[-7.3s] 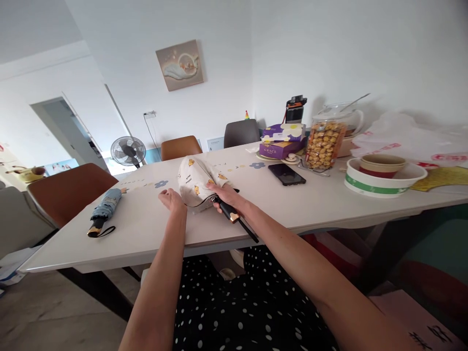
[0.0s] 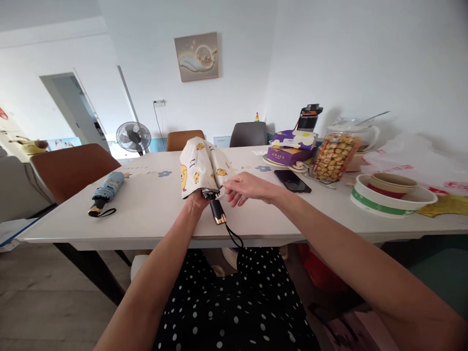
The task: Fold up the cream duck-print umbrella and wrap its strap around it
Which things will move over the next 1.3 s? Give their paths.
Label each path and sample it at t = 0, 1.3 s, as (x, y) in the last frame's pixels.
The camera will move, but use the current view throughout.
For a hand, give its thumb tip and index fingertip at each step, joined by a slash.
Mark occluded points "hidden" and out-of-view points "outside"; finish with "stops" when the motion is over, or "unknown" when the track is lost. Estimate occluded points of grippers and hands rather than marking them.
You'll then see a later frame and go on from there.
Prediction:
cream duck-print umbrella: (206, 175) (220, 172)
left hand: (205, 169)/(210, 168) (195, 169)/(208, 166)

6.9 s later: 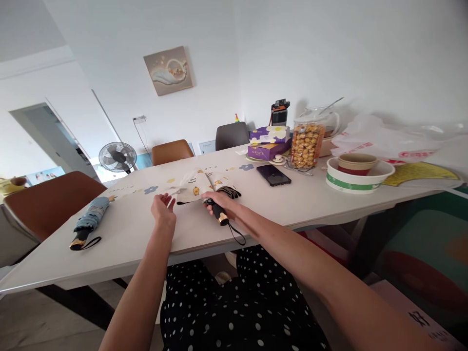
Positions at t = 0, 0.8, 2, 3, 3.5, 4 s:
cream duck-print umbrella: hidden (206, 188) (196, 194) (208, 191) stops
left hand: (163, 195)/(164, 197) (195, 176)/(192, 173) (179, 177)/(191, 174) (242, 197)/(246, 189) (241, 193)/(242, 190) (222, 171)/(225, 170)

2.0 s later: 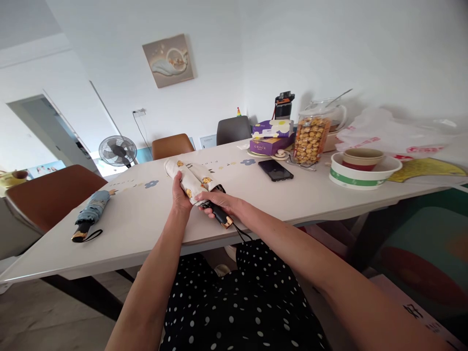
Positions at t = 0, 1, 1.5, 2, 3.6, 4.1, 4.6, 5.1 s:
cream duck-print umbrella: (197, 188) (209, 186) (208, 184) (208, 186) (206, 186) (196, 190) (195, 190) (201, 186)
left hand: (180, 171)/(192, 168) (243, 192)/(248, 184) (243, 188)/(243, 185) (224, 165)/(227, 164) (184, 197)/(184, 193) (167, 168)/(167, 177) (164, 184)/(164, 186) (194, 178)/(195, 178)

